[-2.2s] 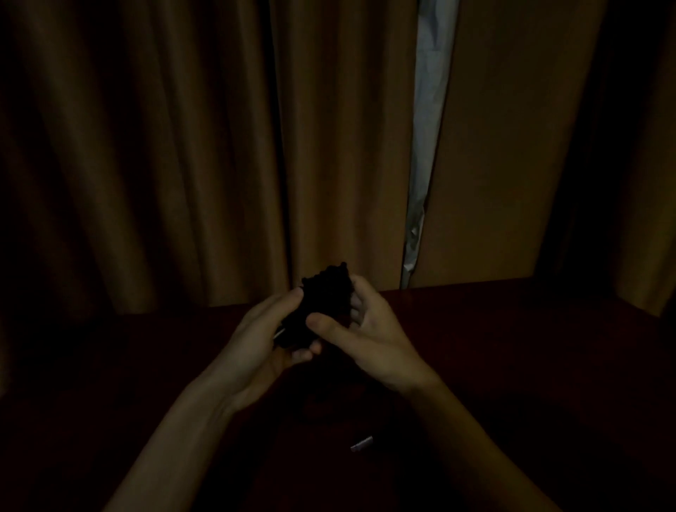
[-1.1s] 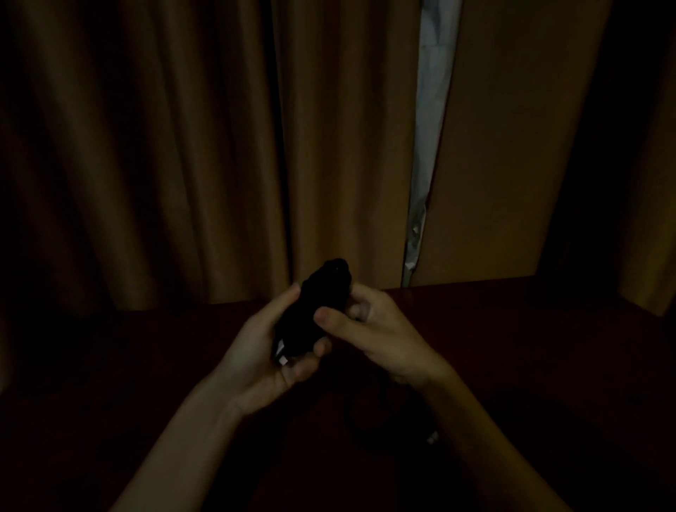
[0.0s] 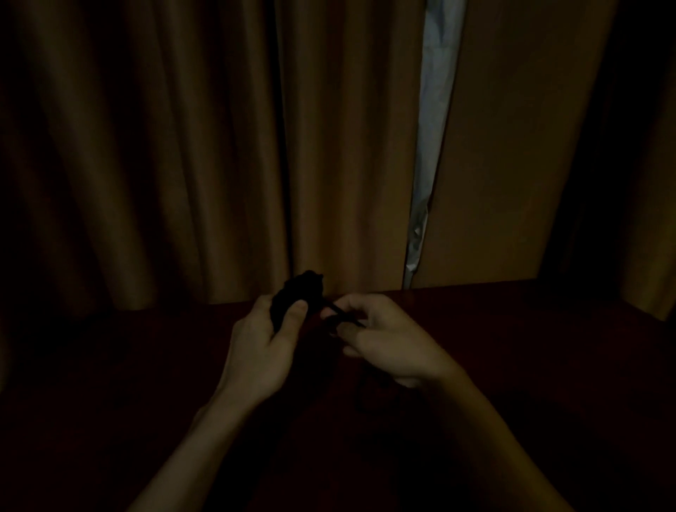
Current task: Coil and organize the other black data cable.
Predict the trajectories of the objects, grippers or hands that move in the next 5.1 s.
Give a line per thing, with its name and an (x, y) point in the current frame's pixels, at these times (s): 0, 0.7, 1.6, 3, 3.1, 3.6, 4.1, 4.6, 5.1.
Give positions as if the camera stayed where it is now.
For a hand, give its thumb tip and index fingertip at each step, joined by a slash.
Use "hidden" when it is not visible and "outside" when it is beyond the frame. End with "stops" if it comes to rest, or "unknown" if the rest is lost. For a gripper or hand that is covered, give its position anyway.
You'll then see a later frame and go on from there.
black data cable: (299, 301) (285, 298) (312, 301) (314, 295) (313, 302) (337, 308) (317, 293) (328, 315) (341, 313)
left hand: (299, 297)/(298, 301) (274, 285)/(290, 298) (305, 296)/(315, 301) (297, 282)/(337, 292) (292, 285)/(334, 297) (310, 303)/(329, 284) (311, 304)/(318, 284) (312, 303)/(348, 322) (351, 337)/(351, 299)
right hand: (327, 319)/(317, 319) (326, 312)/(333, 334) (323, 304)/(341, 309) (329, 305)/(325, 324) (321, 311)/(318, 314) (323, 305)/(324, 307) (325, 308)/(327, 331) (327, 313)/(321, 315) (341, 292)/(333, 316)

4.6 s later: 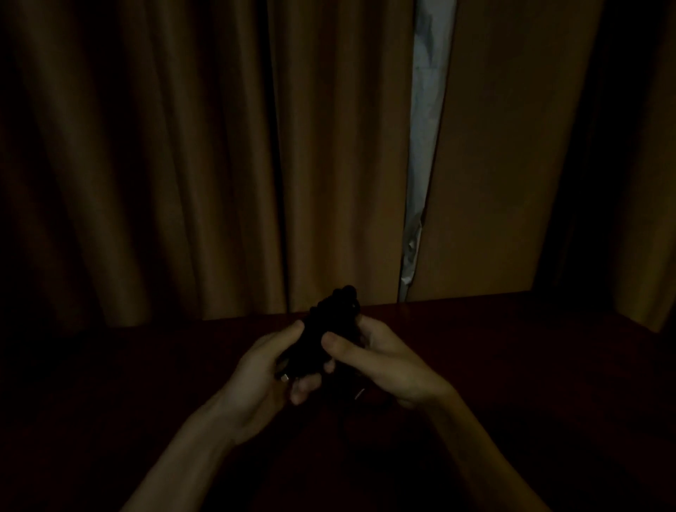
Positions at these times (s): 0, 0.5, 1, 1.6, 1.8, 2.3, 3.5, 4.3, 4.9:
black data cable: (321, 333) (334, 331) (319, 313) (333, 330) (325, 319) (321, 321) (302, 326) (319, 321) (328, 326)
left hand: (304, 321)/(341, 339) (343, 355)/(343, 316) (304, 307)/(321, 325) (339, 344)/(338, 308) (321, 325)/(331, 307) (300, 305)/(338, 320) (286, 300)/(331, 318) (331, 338)/(326, 294) (303, 303)/(339, 319)
right hand: (320, 331)/(314, 333) (333, 310)/(325, 333) (332, 307)/(320, 320) (323, 312)/(314, 322) (332, 311)/(318, 325) (332, 329)/(325, 335) (324, 331)/(320, 317) (322, 303)/(319, 323) (319, 323)/(311, 335)

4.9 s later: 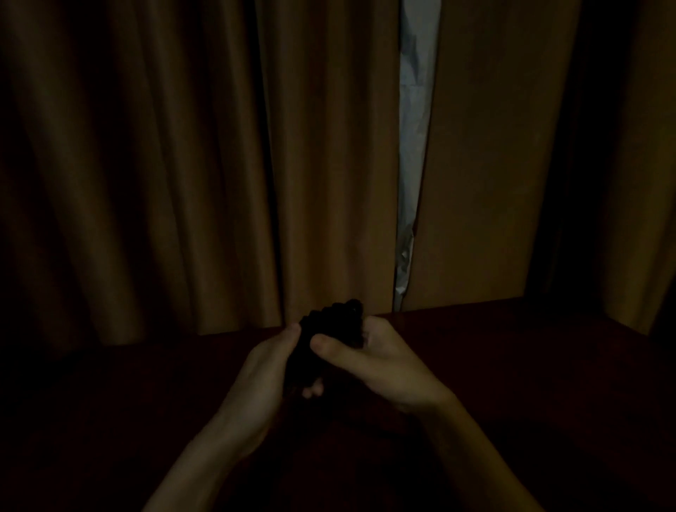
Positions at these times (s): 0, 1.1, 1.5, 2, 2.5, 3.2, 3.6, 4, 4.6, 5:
black data cable: (322, 340) (315, 332) (294, 326) (317, 338) (296, 322) (293, 324) (263, 317) (291, 357) (321, 341) (311, 362)
left hand: (297, 318)/(333, 333) (286, 314)/(304, 313) (309, 336)/(302, 315) (299, 320)/(314, 319) (282, 308)/(308, 319) (319, 326)/(299, 299) (283, 323)/(266, 295) (274, 309)/(329, 320) (343, 360)/(320, 299) (304, 316)/(348, 331)
right hand: (314, 337)/(306, 350) (322, 334)/(316, 333) (301, 319)/(323, 345) (312, 323)/(311, 322) (317, 319)/(327, 343) (320, 311)/(303, 319) (311, 312)/(291, 333) (312, 336)/(290, 327) (302, 317)/(331, 339) (320, 328)/(345, 340)

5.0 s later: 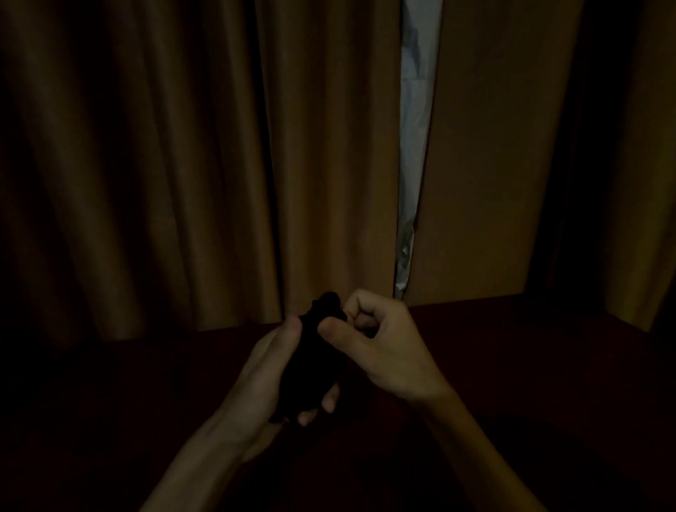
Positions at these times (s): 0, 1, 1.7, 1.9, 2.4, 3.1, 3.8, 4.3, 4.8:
black data cable: (312, 357) (296, 345) (321, 341) (296, 332) (287, 334) (292, 336) (292, 342) (281, 339) (286, 339)
left hand: (304, 310)/(349, 326) (290, 301)/(307, 294) (305, 298)/(337, 292) (300, 299)/(301, 281) (260, 290)/(282, 285) (264, 294)/(282, 290) (260, 294)/(280, 297) (253, 292)/(269, 292) (258, 296)/(277, 299)
right hand: (320, 322)/(346, 335) (335, 292)/(335, 284) (336, 298)/(331, 291) (321, 293)/(317, 286) (302, 299)/(286, 291) (314, 297)/(293, 297) (311, 306)/(291, 311) (304, 308)/(284, 311) (309, 307)/(289, 318)

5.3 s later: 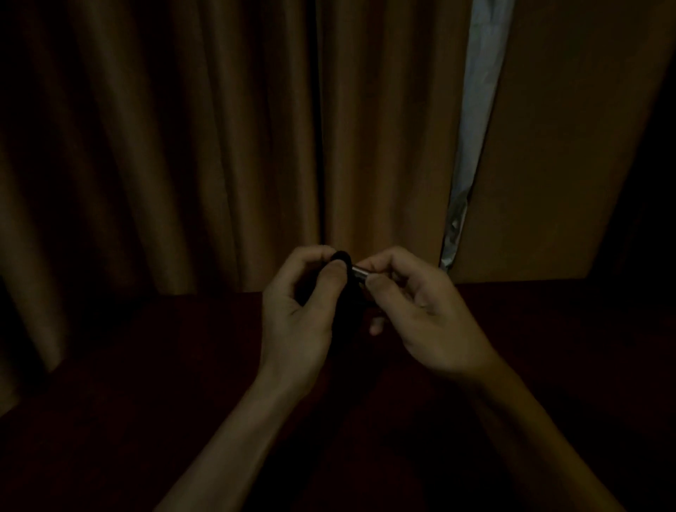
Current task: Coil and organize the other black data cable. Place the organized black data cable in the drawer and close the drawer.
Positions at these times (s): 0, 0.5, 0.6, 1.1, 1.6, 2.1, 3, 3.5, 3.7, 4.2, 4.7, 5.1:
black data cable: (346, 301) (342, 307) (342, 312) (344, 315) (342, 321) (353, 322) hidden hidden hidden hidden hidden hidden
left hand: (338, 258)/(354, 260) (349, 266)/(373, 255) (345, 266)/(375, 256) (343, 273)/(382, 251) (352, 278)/(377, 255) (355, 283)/(369, 253) outside unknown
right hand: (367, 271)/(349, 280) (376, 278)/(365, 277) (376, 283)/(363, 280) (379, 275)/(382, 270) (369, 284)/(379, 291) (363, 271)/(356, 275) outside unknown

